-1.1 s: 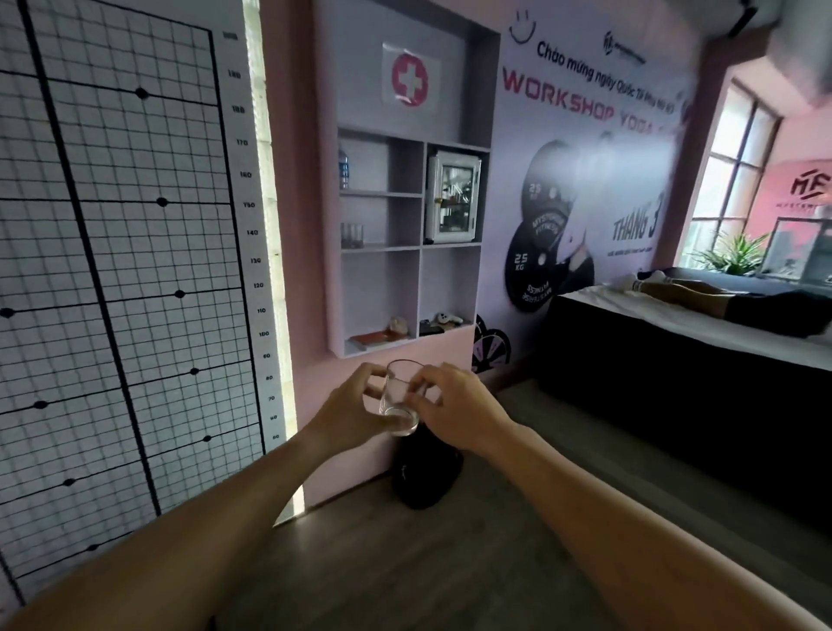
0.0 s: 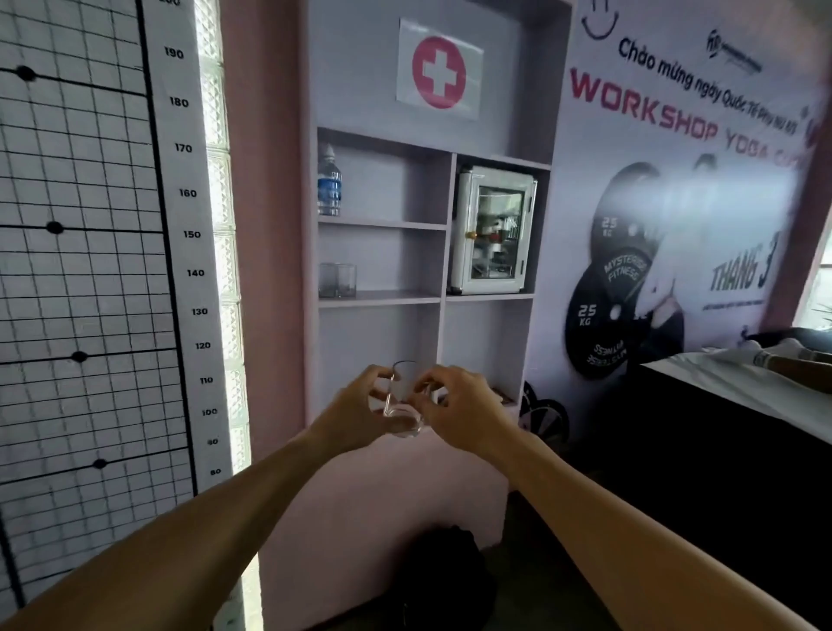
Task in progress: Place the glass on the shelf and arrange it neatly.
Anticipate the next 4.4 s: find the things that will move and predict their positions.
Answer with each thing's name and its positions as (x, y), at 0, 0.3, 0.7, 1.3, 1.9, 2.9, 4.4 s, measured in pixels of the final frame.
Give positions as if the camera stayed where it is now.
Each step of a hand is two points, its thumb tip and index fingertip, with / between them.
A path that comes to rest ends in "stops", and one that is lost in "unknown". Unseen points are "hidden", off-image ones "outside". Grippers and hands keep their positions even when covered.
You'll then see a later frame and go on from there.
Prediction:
clear drinking glass: (406, 398) (395, 347) (381, 305) (379, 282) (379, 279) (367, 275) (368, 272)
clear drinking glass: (346, 280) (346, 280) (346, 280) (346, 280) (346, 280) (346, 280) (369, 281)
left hand: (417, 427)/(399, 380) (403, 364)/(390, 335) (389, 322)/(375, 299) (386, 293)/(369, 278) (388, 283)/(367, 279) (372, 287)/(366, 275) (380, 286)/(369, 286)
right hand: (414, 394)/(416, 389) (398, 339)/(400, 336) (381, 303)/(384, 300) (382, 277)/(383, 275) (378, 279)/(376, 269) (371, 284)/(365, 261) (374, 271)/(374, 269)

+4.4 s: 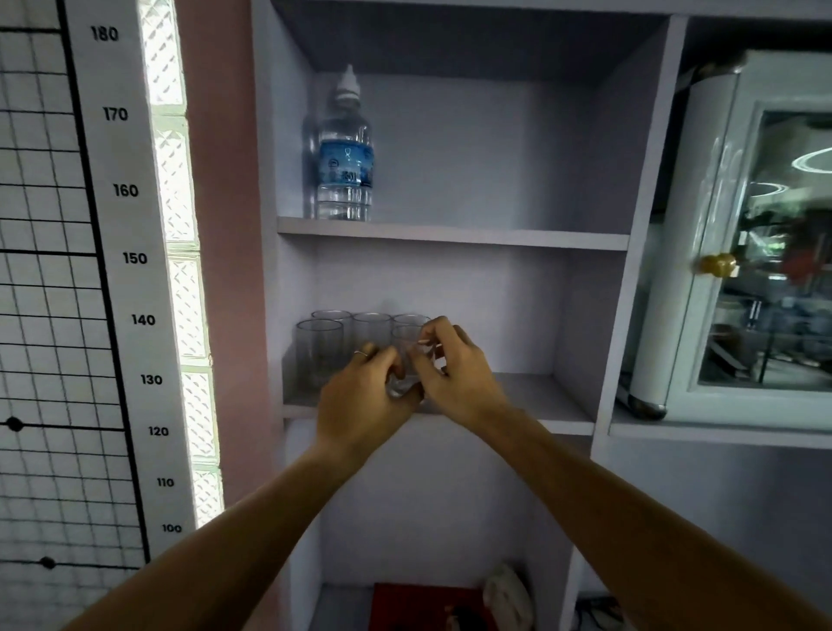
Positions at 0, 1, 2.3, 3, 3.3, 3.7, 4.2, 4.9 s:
clear drinking glass: (407, 366) (451, 350) stops
clear drinking glass: (320, 354) (320, 354) (333, 354) (485, 359) (494, 358) (493, 355) stops
left hand: (427, 383)/(400, 379) (465, 375)/(448, 344) (348, 381)/(333, 368) (495, 388)/(473, 370) (497, 386)/(480, 362) (498, 388)/(484, 362) (500, 390)/(485, 375) (416, 375)/(403, 327)
right hand: (412, 347)/(419, 339) (472, 351)/(467, 336) (354, 344)/(352, 343) (503, 348)/(497, 346) (519, 354)/(508, 333) (516, 354)/(507, 325) (508, 350)/(502, 318) (445, 367)/(449, 318)

